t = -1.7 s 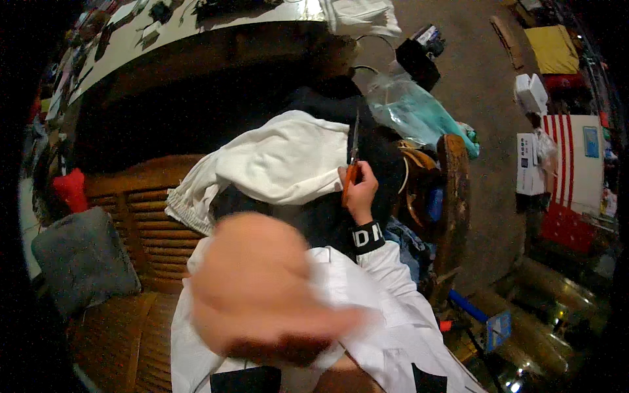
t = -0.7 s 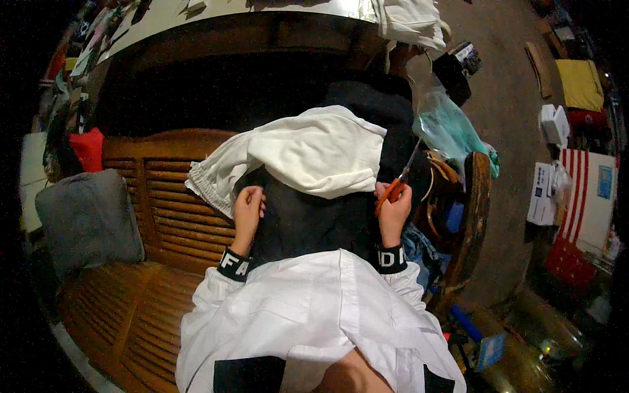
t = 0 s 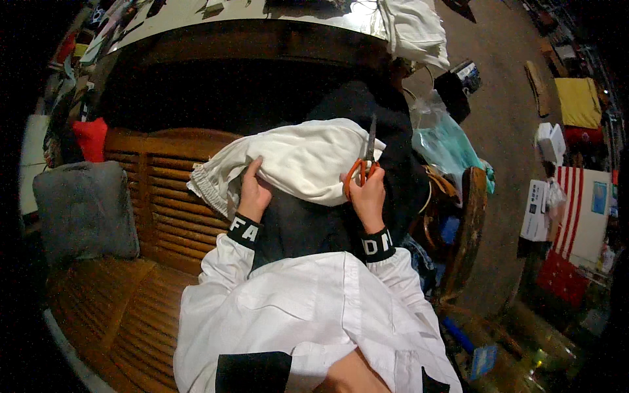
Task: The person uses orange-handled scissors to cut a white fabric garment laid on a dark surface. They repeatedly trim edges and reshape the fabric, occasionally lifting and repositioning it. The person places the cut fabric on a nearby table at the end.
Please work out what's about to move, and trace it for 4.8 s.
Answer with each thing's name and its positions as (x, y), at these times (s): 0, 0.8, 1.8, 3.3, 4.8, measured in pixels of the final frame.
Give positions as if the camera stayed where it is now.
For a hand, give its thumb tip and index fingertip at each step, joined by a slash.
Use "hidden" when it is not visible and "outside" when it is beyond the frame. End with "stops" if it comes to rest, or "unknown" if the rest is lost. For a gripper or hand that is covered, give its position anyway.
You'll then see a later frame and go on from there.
orange-handled scissors: (368, 161) (448, 141) (413, 198) (369, 256) (355, 224)
white fabric garment: (295, 162) (296, 165) (393, 105) (381, 70) (432, 118)
left hand: (258, 158)/(264, 152) (230, 144)/(236, 132) (325, 168)/(329, 164) (360, 182)/(354, 184) (365, 181)/(366, 184)
right hand: (344, 176)/(370, 169) (425, 146)/(429, 139) (401, 198)/(403, 200) (358, 276)/(363, 263) (343, 233)/(347, 240)

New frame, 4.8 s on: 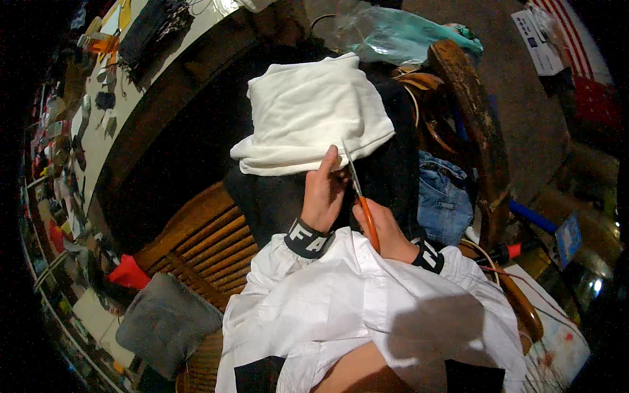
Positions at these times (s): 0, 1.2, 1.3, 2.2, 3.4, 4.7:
orange-handled scissors: (360, 196) (359, 191) (358, 190) (357, 191) (359, 184) (363, 183)
left hand: (339, 157)/(342, 156) (331, 160)/(345, 156) (332, 161)/(347, 155) (335, 167)/(346, 154) (337, 167)/(350, 155) (325, 151)/(332, 148)
right hand: (354, 213)/(362, 214) (358, 213)/(356, 219) (359, 212)/(354, 217) (353, 204)/(351, 217) (353, 192)/(349, 204) (360, 196)/(352, 201)

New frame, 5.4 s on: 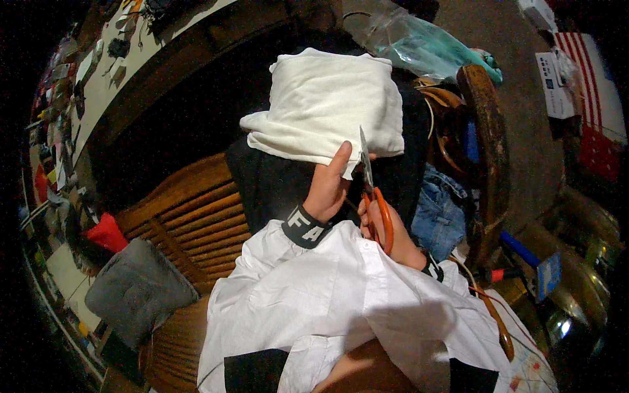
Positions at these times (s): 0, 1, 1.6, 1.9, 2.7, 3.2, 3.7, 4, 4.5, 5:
orange-handled scissors: (371, 189) (370, 175) (371, 175) (372, 178) (372, 165) (374, 163) (374, 149) (375, 140) (376, 137) (376, 132)
white fabric garment: (327, 107) (326, 112) (326, 115) (326, 117) (326, 120) (324, 119) (321, 116) (318, 117) (312, 119) (309, 122)
left hand: (348, 145)/(356, 139) (356, 162)/(359, 153) (355, 168)/(361, 165) (357, 172)/(359, 163) (354, 182)/(355, 169) (353, 175)/(349, 161) (355, 179)/(346, 162) (356, 179)/(345, 166) (358, 185)/(362, 172) (354, 195)/(349, 172)
right hand: (365, 208)/(361, 213) (370, 182)/(361, 197) (368, 180)/(359, 190) (370, 181)/(362, 197) (370, 171)/(364, 185) (372, 170)/(366, 184) (379, 157)/(367, 174) (381, 146)/(370, 162) (385, 137)/(363, 146) (379, 134)/(362, 143)

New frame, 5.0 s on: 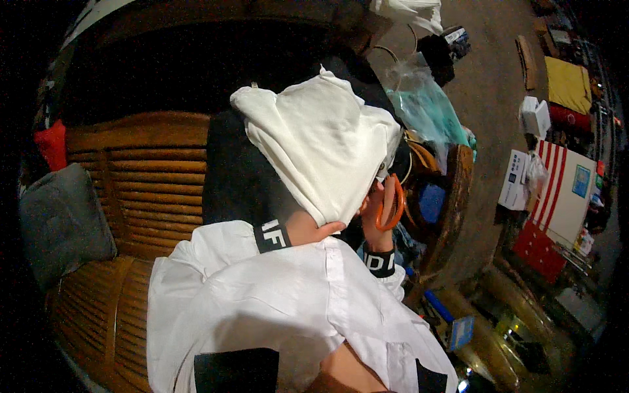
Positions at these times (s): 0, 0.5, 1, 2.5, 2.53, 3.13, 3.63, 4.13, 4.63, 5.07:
orange-handled scissors: (385, 181) (385, 176) (387, 174) (388, 158) (386, 158) (402, 154) (407, 148) (402, 151) (423, 144) (394, 177)
white fabric garment: (322, 140) (315, 140) (313, 140) (310, 141) (308, 143) (316, 144) (316, 145) (316, 146) (299, 147) (296, 149)
left hand: (339, 228)/(339, 204) (331, 232)/(329, 207) (331, 230)/(330, 206) (324, 236)/(321, 212) (324, 237)/(321, 212) (321, 238)/(316, 209) (328, 240)/(323, 215) (327, 237)/(318, 222) (326, 238)/(324, 214) (325, 233)/(321, 214)
right hand: (389, 185)/(367, 184) (389, 176)/(366, 177) (365, 193)/(389, 172) (366, 174)/(387, 153) (365, 174)/(387, 154) (392, 165)/(395, 156) (383, 163)/(404, 145) (408, 146)/(390, 140) (436, 135)/(417, 137) (365, 175)/(368, 179)

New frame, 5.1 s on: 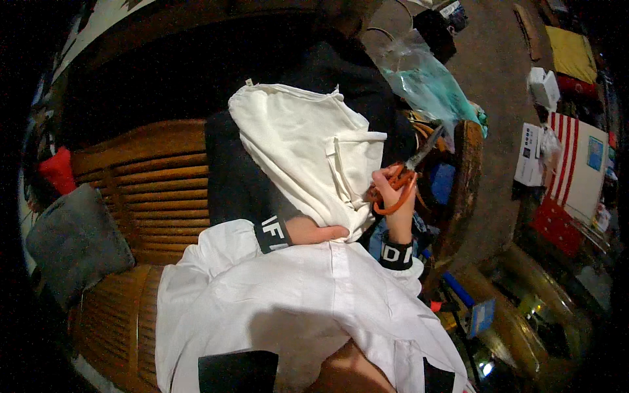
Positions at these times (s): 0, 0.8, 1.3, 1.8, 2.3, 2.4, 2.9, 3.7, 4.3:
orange-handled scissors: (409, 169) (405, 152) (486, 158) (573, 59) hidden outside outside (417, 97) outside
white fabric garment: (305, 149) (308, 147) (310, 144) (293, 155) (295, 161) (296, 159) (298, 153) (283, 146) (302, 155)
cut strip of white fabric: hidden (390, 153) (427, 137) (455, 37) outside stops
left hand: (342, 234)/(339, 213) (348, 231)/(340, 206) (349, 223)/(346, 205) (361, 206)/(365, 208) (367, 221)/(372, 214) (367, 216)/(368, 216) (368, 217)/(369, 214) (365, 200)/(368, 206) (362, 200)/(366, 198)
right hand: (378, 170)/(382, 173) (385, 153)/(395, 149) (470, 147)/(467, 131) (523, 12)/(534, 13) outside outside outside (380, 185)/(376, 141) outside/(238, 387)

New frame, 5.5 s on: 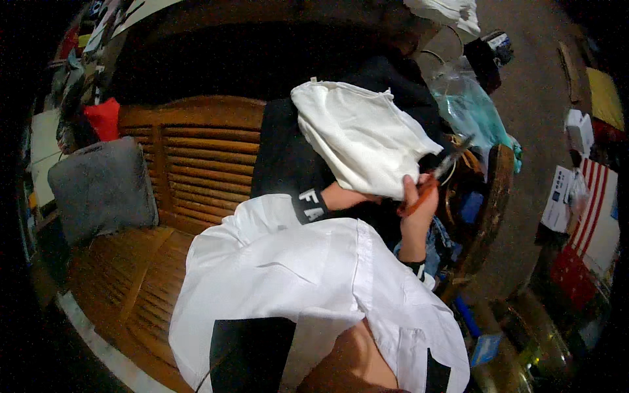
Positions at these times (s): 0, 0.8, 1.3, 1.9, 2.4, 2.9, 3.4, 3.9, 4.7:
orange-handled scissors: (433, 177) (524, 171) (467, 170) (399, 216) (388, 217) (401, 202) (404, 209) (403, 213) (381, 200)
white fabric garment: (362, 138) (359, 79) (371, 131) (389, 132) (386, 130) (386, 127) (388, 126) (387, 125) (383, 128)
left hand: (382, 201)/(387, 182) (271, 63)/(282, 45) (330, 176)/(338, 173) (379, 159)/(377, 165) (379, 168)/(375, 174) (379, 145)/(383, 138) (378, 135)/(389, 134) (362, 150)/(365, 144) (377, 163)/(377, 166)
right hand: (406, 177)/(415, 180) (496, 164)/(502, 159) (454, 169)/(455, 172) (398, 225)/(382, 227) (382, 230)/(375, 230) (399, 214)/(386, 213) (406, 219)/(387, 220) (406, 225)/(387, 223) (370, 218)/(368, 214)

